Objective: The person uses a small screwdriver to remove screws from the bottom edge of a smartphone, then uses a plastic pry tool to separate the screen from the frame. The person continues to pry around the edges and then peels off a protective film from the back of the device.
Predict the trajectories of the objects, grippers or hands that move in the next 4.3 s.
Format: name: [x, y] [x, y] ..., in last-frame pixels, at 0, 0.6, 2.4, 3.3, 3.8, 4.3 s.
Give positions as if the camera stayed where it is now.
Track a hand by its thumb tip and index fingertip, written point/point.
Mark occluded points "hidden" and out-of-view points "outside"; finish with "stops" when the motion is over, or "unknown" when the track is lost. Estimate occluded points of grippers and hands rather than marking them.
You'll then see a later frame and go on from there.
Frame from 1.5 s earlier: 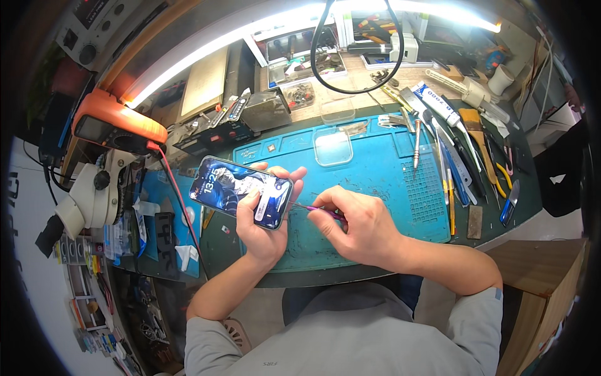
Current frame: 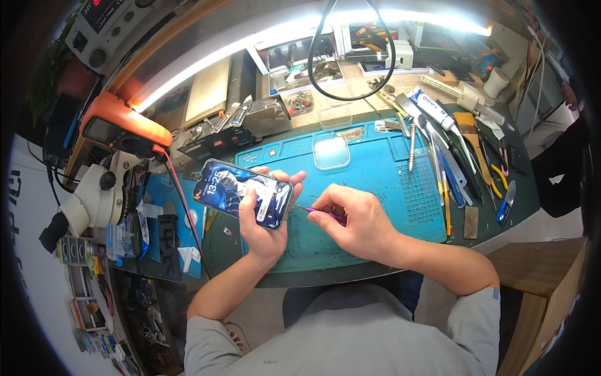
smartphone: [243, 194] [244, 195] [244, 192] [245, 193] [258, 196] [244, 191]
purple screwdriver: [329, 214] [329, 214] [327, 212] [332, 200] [328, 199] [354, 144]
left hand: [249, 189]/[266, 169] [250, 189]/[267, 168] [244, 185]/[267, 167] [252, 186]/[268, 165] [261, 190]/[281, 168] [243, 180]/[266, 162]
right hand: [314, 214]/[322, 211] [317, 214]/[324, 211] [317, 209]/[321, 213] [316, 210]/[319, 207] [314, 208]/[319, 212] [343, 153]/[345, 141]

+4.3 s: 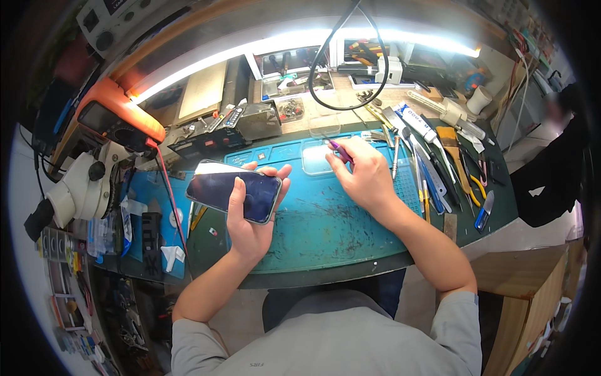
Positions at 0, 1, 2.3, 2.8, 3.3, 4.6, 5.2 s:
purple screwdriver: [342, 152] [304, 206] [305, 218] [303, 222] [301, 223] hidden [377, 168]
yellow-green screwdriver: [378, 116] [378, 116] [378, 116] [378, 116] [378, 116] [353, 186] [304, 209]
left hand: [235, 180]/[257, 164] [225, 170]/[264, 169] [236, 188]/[247, 165] [237, 194]/[249, 171] [238, 193]/[251, 171] [234, 181]/[254, 167] [237, 179]/[262, 169]
right hand: [330, 160]/[333, 149] [313, 214]/[295, 205] [303, 222]/[301, 212] [301, 231]/[299, 217] [301, 230]/[297, 216] [356, 188]/[349, 170] [314, 214]/[300, 204]

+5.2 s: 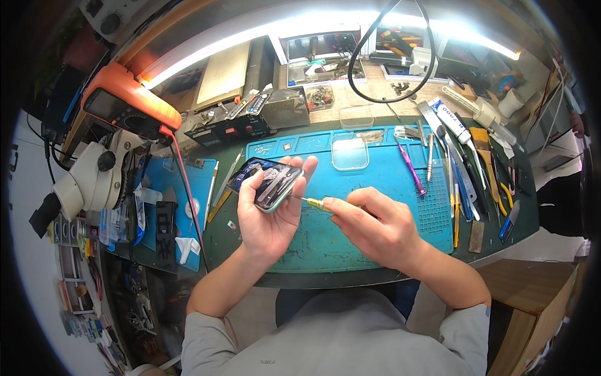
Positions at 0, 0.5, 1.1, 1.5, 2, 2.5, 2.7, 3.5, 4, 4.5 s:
smartphone: [265, 183] [266, 183] [248, 184] [252, 189] [253, 191] [254, 191] [254, 191] [255, 191] [255, 189] [261, 189]
yellow-green screwdriver: [333, 209] [335, 208] [334, 212] [335, 220] [332, 223] [332, 224] [331, 224] [334, 223] [332, 211] [328, 218]
left hand: [259, 171]/[287, 161] [260, 170]/[291, 162] [255, 178]/[268, 155] [263, 184]/[276, 159] [261, 187]/[274, 164] unknown
right hand: [343, 214]/[330, 204] [344, 212]/[329, 202] [342, 218]/[328, 208] [335, 226]/[333, 214] [330, 232]/[329, 217] [329, 237]/[326, 218] [329, 236]/[325, 220] [334, 234]/[328, 222] [335, 220]/[330, 206] [333, 225]/[324, 211]

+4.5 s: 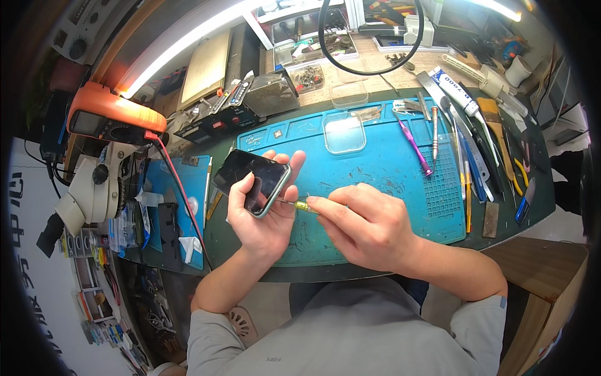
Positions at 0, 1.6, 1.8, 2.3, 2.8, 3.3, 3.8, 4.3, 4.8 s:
smartphone: [252, 182] [236, 187] [236, 190] [236, 190] [237, 190] [257, 183] [260, 183] [272, 183] [278, 184]
yellow-green screwdriver: [317, 211] [324, 216] [323, 218] [322, 220] [323, 219] [322, 213] [341, 195] [424, 182] [424, 182]
left hand: [246, 175]/[270, 154] [242, 186]/[257, 152] [243, 189]/[256, 156] [242, 190]/[255, 157] [245, 189]/[259, 156] [250, 176]/[274, 157] [252, 176]/[278, 158] [271, 180]/[293, 152] [267, 170]/[301, 157]
right hand: [330, 215]/[316, 202] [325, 221]/[327, 210] [322, 224]/[325, 213] [322, 228]/[321, 210] [324, 226]/[319, 209] [321, 221]/[320, 204] [346, 199]/[340, 185] [469, 168]/[474, 161] [491, 156]/[498, 155]

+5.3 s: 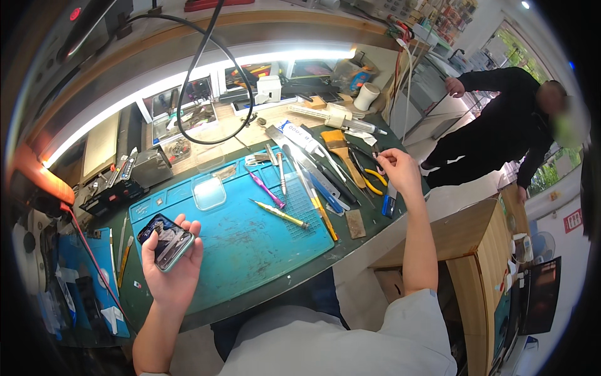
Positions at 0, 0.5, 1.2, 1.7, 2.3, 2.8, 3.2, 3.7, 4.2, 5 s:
smartphone: [166, 243] [165, 240] [164, 241] [163, 241] [163, 240] [159, 250] [158, 249] [141, 235] [140, 237] hidden
purple screwdriver: [265, 188] [265, 188] [265, 188] [265, 188] [265, 188] [265, 188] [265, 188] [258, 181] [211, 231] [192, 246]
translucent cleaning toothbrush: [300, 174] [300, 174] [300, 174] [297, 171] [286, 223] [201, 284] [231, 261] [298, 163] stops
left hand: [153, 232]/[178, 217] [154, 231]/[179, 216] [154, 232]/[178, 217] [154, 230]/[177, 217] [145, 231]/[168, 219] [145, 241]/[161, 228] [143, 240]/[157, 228] [151, 232]/[145, 205] [128, 228]/[148, 209] unknown
right hand: [380, 157]/[382, 159] [370, 171]/[373, 165] [328, 189]/[331, 181] [300, 157]/[300, 151] [297, 224]/[292, 210] [239, 292]/[213, 275] [274, 270]/[251, 252] [263, 183]/[268, 175] [224, 234]/[212, 224] [213, 249]/[191, 243]

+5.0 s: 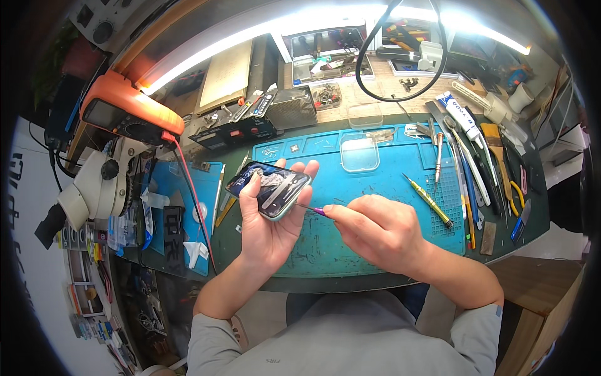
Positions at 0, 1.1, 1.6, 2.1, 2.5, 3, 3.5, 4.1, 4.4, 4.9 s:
purple screwdriver: [332, 215] [332, 234] [326, 242] [326, 242] [326, 242] [331, 242] [328, 239] stops
right hand: [348, 219]/[330, 210] [335, 242]/[330, 224] [328, 253]/[323, 230] [337, 254]/[325, 231] [332, 253]/[323, 233] [339, 257]/[321, 238] [328, 250]/[331, 233] stops

